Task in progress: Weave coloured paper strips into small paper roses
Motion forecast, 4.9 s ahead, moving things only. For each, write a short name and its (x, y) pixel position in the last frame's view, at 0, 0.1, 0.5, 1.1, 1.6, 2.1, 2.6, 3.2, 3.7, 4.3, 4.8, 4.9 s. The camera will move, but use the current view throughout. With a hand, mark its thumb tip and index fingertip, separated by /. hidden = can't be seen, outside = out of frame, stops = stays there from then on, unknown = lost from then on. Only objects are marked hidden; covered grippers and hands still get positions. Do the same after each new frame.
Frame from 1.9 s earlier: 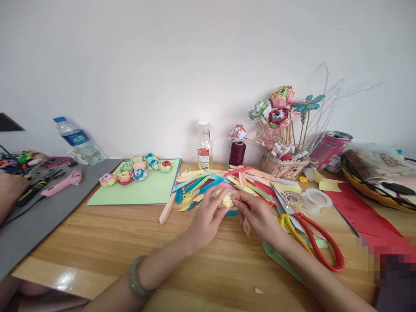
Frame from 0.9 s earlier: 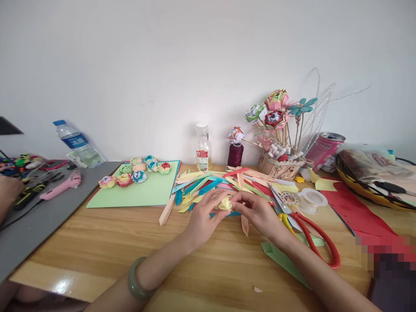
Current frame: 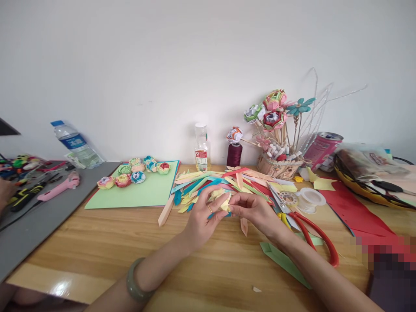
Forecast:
yellow paper rose with green and blue centre: (222, 202) (222, 202) (222, 201) (224, 202) (222, 201) (224, 203) (223, 204) (220, 220) (220, 235) (218, 231) stops
left hand: (223, 211)/(231, 195) (223, 211)/(230, 194) (223, 212)/(231, 195) (225, 213)/(233, 197) (224, 210)/(231, 196) (224, 211)/(230, 197) (218, 198)/(224, 189) (216, 194)/(220, 217) (225, 205)/(235, 247) (223, 203)/(233, 241) stops
right hand: (227, 207)/(229, 211) (227, 206)/(228, 211) (226, 207)/(228, 211) (227, 209)/(230, 212) (226, 205)/(227, 212) (226, 207)/(229, 210) (233, 196)/(232, 203) (226, 211)/(222, 214) (224, 224)/(233, 234) (222, 218)/(229, 220) (224, 220)/(227, 228) (225, 221)/(228, 229)

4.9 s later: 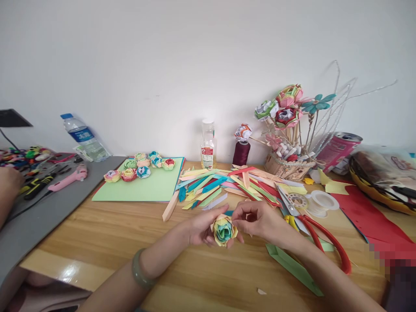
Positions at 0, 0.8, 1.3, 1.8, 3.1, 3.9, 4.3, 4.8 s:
yellow paper rose with green and blue centre: (224, 230) (225, 232) (224, 231) (225, 215) (228, 198) stops
left hand: (228, 203)/(237, 241) (229, 203)/(238, 242) (229, 203)/(239, 243) (220, 192)/(236, 213) (223, 194)/(228, 185) (232, 209)/(229, 183) stops
right hand: (232, 221)/(234, 230) (232, 224)/(234, 234) (233, 220)/(235, 226) (240, 202)/(240, 204) (235, 205)/(238, 207) (235, 204)/(236, 205) (239, 204)/(239, 206) (235, 202)/(234, 205)

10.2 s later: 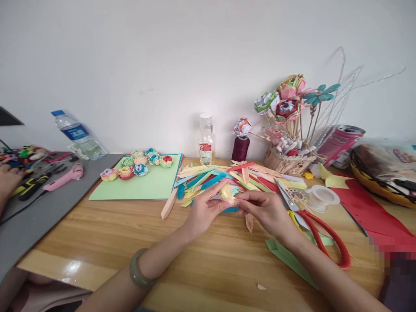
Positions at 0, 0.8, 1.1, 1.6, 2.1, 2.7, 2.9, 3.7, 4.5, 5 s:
yellow paper rose with green and blue centre: (229, 195) (227, 195) (229, 196) (231, 198) (232, 199) (232, 199) (229, 196) (229, 199) (223, 218) (222, 221)
left hand: (231, 203)/(228, 180) (229, 202)/(227, 180) (230, 204)/(229, 181) (232, 209)/(231, 184) (234, 211)/(232, 185) (234, 210)/(231, 185) (232, 207)/(230, 183) (231, 202)/(230, 184) (218, 188)/(237, 217) (220, 190)/(238, 218)
right hand: (234, 200)/(233, 204) (235, 202)/(228, 202) (236, 202)/(231, 207) (236, 204)/(237, 212) (235, 204)/(240, 213) (235, 204)/(240, 213) (236, 202)/(235, 210) (231, 205)/(235, 209) (232, 209)/(231, 212) (226, 213)/(226, 219)

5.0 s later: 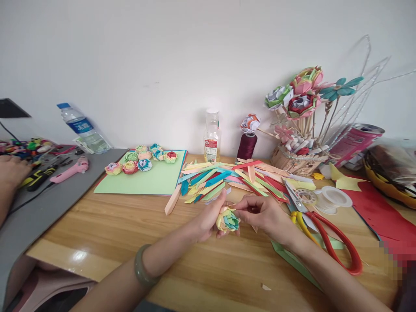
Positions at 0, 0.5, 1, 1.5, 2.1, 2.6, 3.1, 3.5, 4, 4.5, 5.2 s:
yellow paper rose with green and blue centre: (228, 219) (226, 223) (225, 224) (229, 218) (232, 218) (230, 208) (231, 202) (230, 210) (233, 214) (228, 198) (234, 192)
left hand: (226, 188)/(243, 217) (228, 191)/(241, 234) (227, 190)/(245, 235) (223, 188)/(240, 217) (224, 190)/(237, 213) (225, 190)/(238, 205) (224, 184)/(236, 193) (221, 186)/(237, 195) (230, 191)/(242, 202) (225, 188)/(234, 182) (233, 196)/(232, 180)
right hand: (232, 211)/(232, 217) (236, 213)/(245, 223) (236, 209)/(237, 216) (240, 206)/(239, 212) (241, 208)/(243, 214) (244, 199)/(242, 201) (244, 201)/(240, 198) (239, 208)/(232, 203) (240, 203)/(238, 211) (239, 199)/(242, 210) (241, 197)/(244, 202)

